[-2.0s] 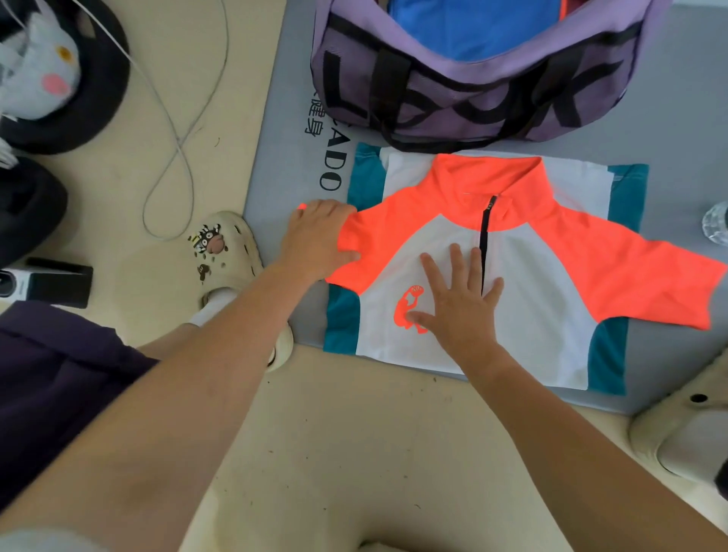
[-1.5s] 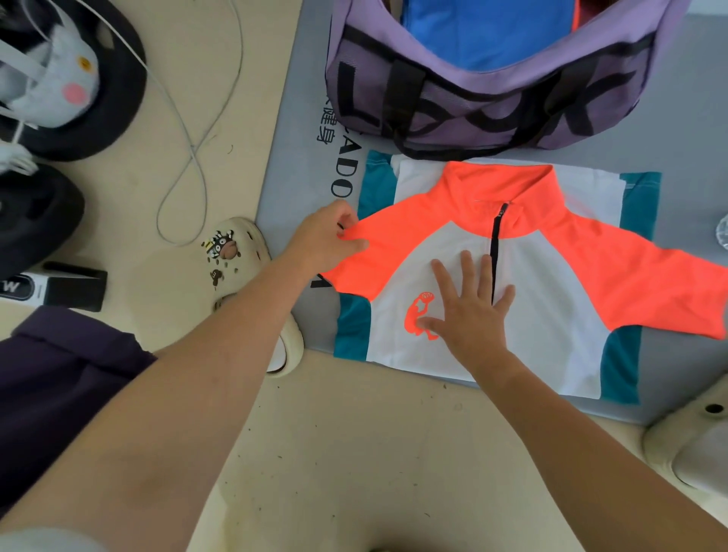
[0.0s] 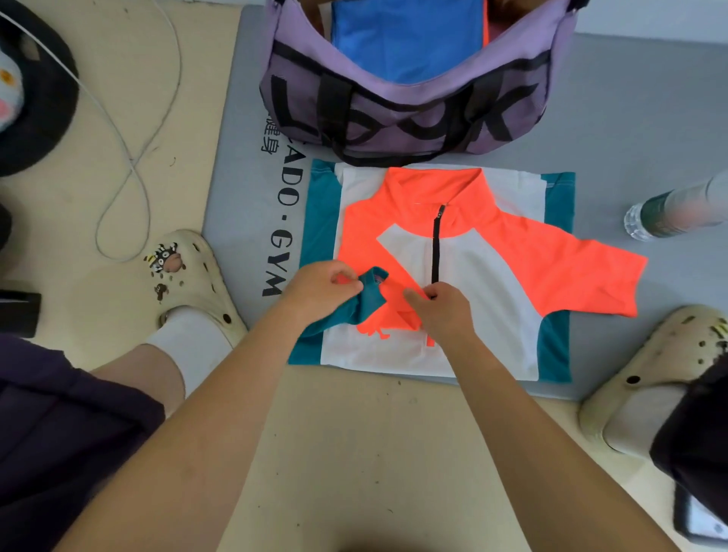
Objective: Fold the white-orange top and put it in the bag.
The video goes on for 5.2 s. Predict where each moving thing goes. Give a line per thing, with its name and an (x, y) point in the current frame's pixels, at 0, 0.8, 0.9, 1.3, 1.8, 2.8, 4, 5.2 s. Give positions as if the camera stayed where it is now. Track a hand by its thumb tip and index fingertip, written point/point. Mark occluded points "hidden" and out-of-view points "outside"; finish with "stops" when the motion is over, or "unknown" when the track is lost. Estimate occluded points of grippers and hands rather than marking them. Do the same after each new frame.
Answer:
left hand: (359, 283)/(357, 279) (341, 268)/(334, 272) (326, 262)/(324, 269) (359, 232)/(357, 222) (362, 269)/(358, 256) (342, 319)/(355, 328) (338, 263)/(328, 262) (513, 289)/(512, 291)
right hand: (409, 289)/(420, 306) (424, 294)/(420, 293) (428, 282)/(422, 284) (423, 273)/(424, 278) (390, 268)/(402, 270) (403, 321)/(421, 320) (426, 247)/(432, 236) (532, 246)/(525, 254)

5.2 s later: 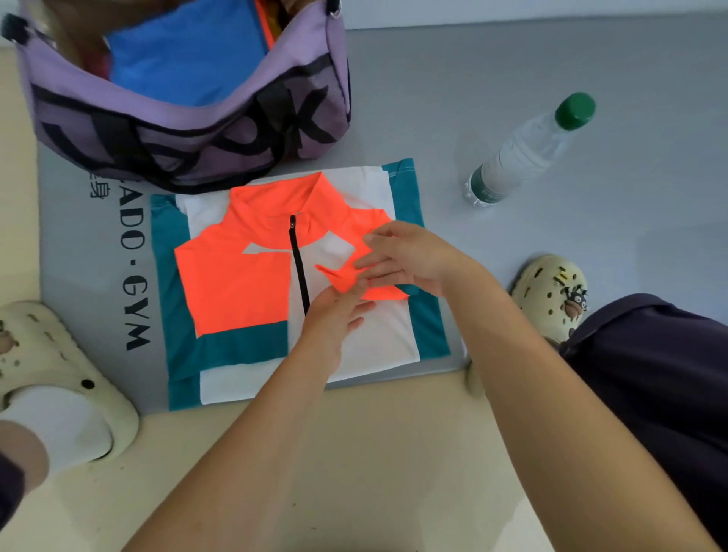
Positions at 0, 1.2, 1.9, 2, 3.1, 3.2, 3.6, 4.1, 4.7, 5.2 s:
white-orange top with teal sides: (298, 282) (295, 282) (295, 281) (295, 279) (292, 282) (294, 281) (292, 287) (283, 280) (245, 292) (214, 306)
left hand: (366, 282)/(369, 283) (328, 267)/(341, 272) (335, 278)/(333, 277) (324, 272)/(328, 281) (354, 321)/(354, 290) (362, 324)/(358, 302) (424, 332)/(409, 313) (351, 298)/(351, 295) (255, 322)/(257, 319) (166, 339)/(162, 359)
right hand: (362, 239)/(363, 248) (390, 317)/(389, 321) (407, 312)/(421, 319) (405, 297)/(422, 302) (415, 311)/(438, 330) (417, 310)/(433, 326) (411, 323)/(402, 324) (372, 218)/(378, 221) (235, 228)/(250, 226) (140, 260)/(161, 251)

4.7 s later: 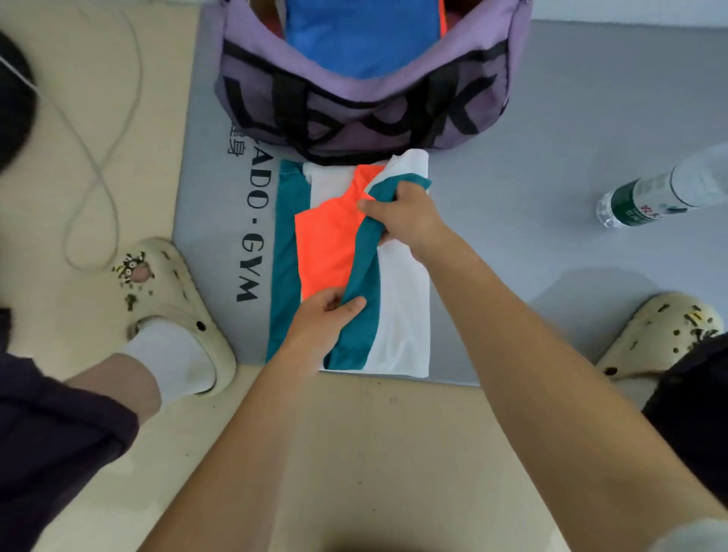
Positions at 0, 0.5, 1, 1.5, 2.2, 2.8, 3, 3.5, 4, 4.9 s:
white-orange top with teal sides: (358, 269) (322, 276) (328, 270) (379, 307) (387, 290) (398, 276) (398, 276) (398, 279) (396, 282) (414, 271)
left hand: (362, 301)/(362, 298) (269, 299)/(265, 317) (276, 294)/(273, 308) (352, 261)/(331, 244) (306, 188)/(302, 186) (339, 311)/(327, 316) (341, 348)/(327, 371) (312, 360)/(316, 362) (345, 227)/(333, 221) (410, 272)/(411, 230)
right hand: (361, 204)/(377, 205) (263, 219)/(281, 214) (362, 280)/(381, 287) (419, 270)/(444, 283) (442, 225)/(455, 237) (449, 279)/(467, 286) (448, 344)/(457, 369) (454, 371)/(463, 394) (478, 210)/(478, 187) (502, 193)/(499, 175)

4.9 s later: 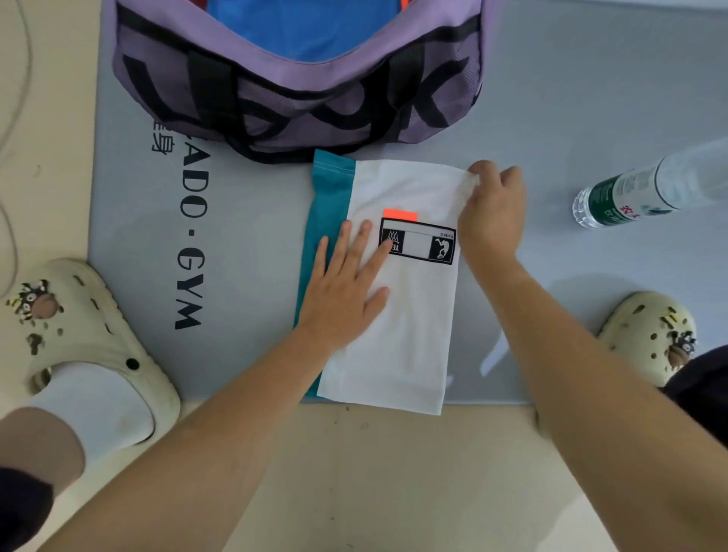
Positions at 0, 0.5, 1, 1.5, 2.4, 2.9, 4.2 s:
white-orange top with teal sides: (387, 285) (381, 285) (388, 288) (407, 286) (384, 293) stops
left hand: (382, 286)/(382, 238) (347, 303)/(330, 263) (337, 280)/(326, 297) (378, 284)/(364, 295) (327, 277)/(297, 257) (329, 290)/(326, 255) (314, 240)/(307, 225)
right hand: (482, 195)/(477, 174) (438, 259)/(476, 228) (451, 293)/(456, 309) (450, 284)/(470, 281) (455, 291)/(472, 294) (440, 304)/(440, 254) (454, 227)/(454, 237)

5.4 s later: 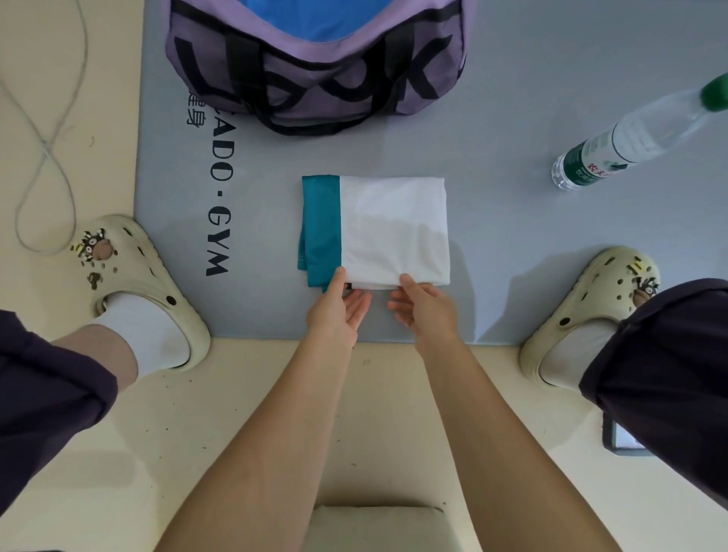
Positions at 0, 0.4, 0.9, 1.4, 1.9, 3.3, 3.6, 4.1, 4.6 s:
white-orange top with teal sides: (375, 231) (377, 237) (378, 235) (372, 231) (373, 235) outside outside (375, 163) (375, 163)
purple duffel bag: (318, 55) (318, 55) (318, 55) (318, 55) (318, 55) (318, 55) (318, 55) (329, 19) (368, 43)
left hand: (348, 267)/(353, 282) (350, 282)/(355, 295) (360, 272)/(356, 284) (342, 276)/(334, 274) (328, 234)/(299, 237) outside outside outside outside
right hand: (402, 279)/(402, 289) (419, 276)/(436, 296) (428, 261)/(443, 283) (424, 263)/(428, 281) (429, 237)/(451, 246) outside outside/(411, 7) outside outside

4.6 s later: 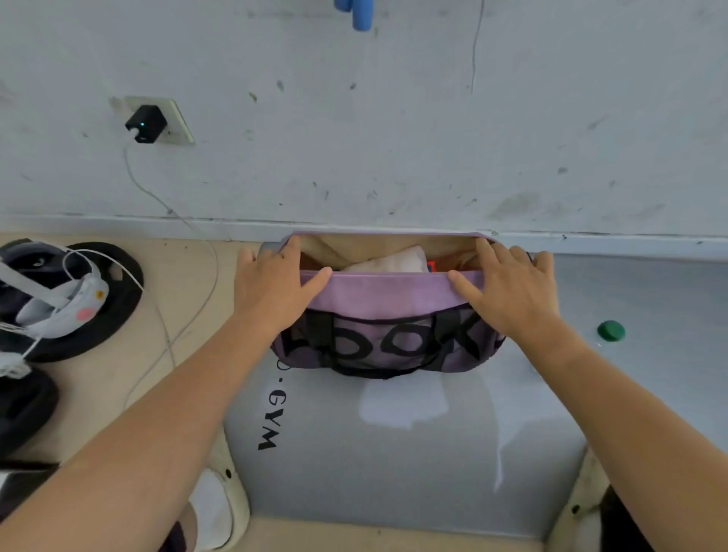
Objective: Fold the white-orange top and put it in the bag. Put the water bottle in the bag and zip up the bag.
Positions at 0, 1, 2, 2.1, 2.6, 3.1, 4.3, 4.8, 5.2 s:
purple duffel bag: (392, 302) (411, 400) (448, 434) (448, 434) (416, 406) (426, 404) (426, 408) (417, 402) (411, 405)
clear water bottle with green cap: (605, 341) (583, 352) (521, 398) (512, 402) (496, 385) (463, 396) (450, 410) (431, 440) (426, 456)
left hand: (327, 266)/(294, 247) (549, 366)/(530, 348) (526, 477)/(509, 425) (509, 444)/(495, 420) (405, 413)/(385, 427) (404, 404)/(401, 409) (403, 397)/(393, 377) (396, 405)/(368, 423) (396, 415)/(372, 432)
right hand: (455, 271)/(483, 245) (573, 347)/(595, 333) (525, 428)/(493, 383) (509, 426)/(487, 392) (472, 405)/(473, 374) (442, 419)/(447, 383) (425, 439)/(439, 398) (410, 466)/(429, 420) (415, 449)/(430, 438)

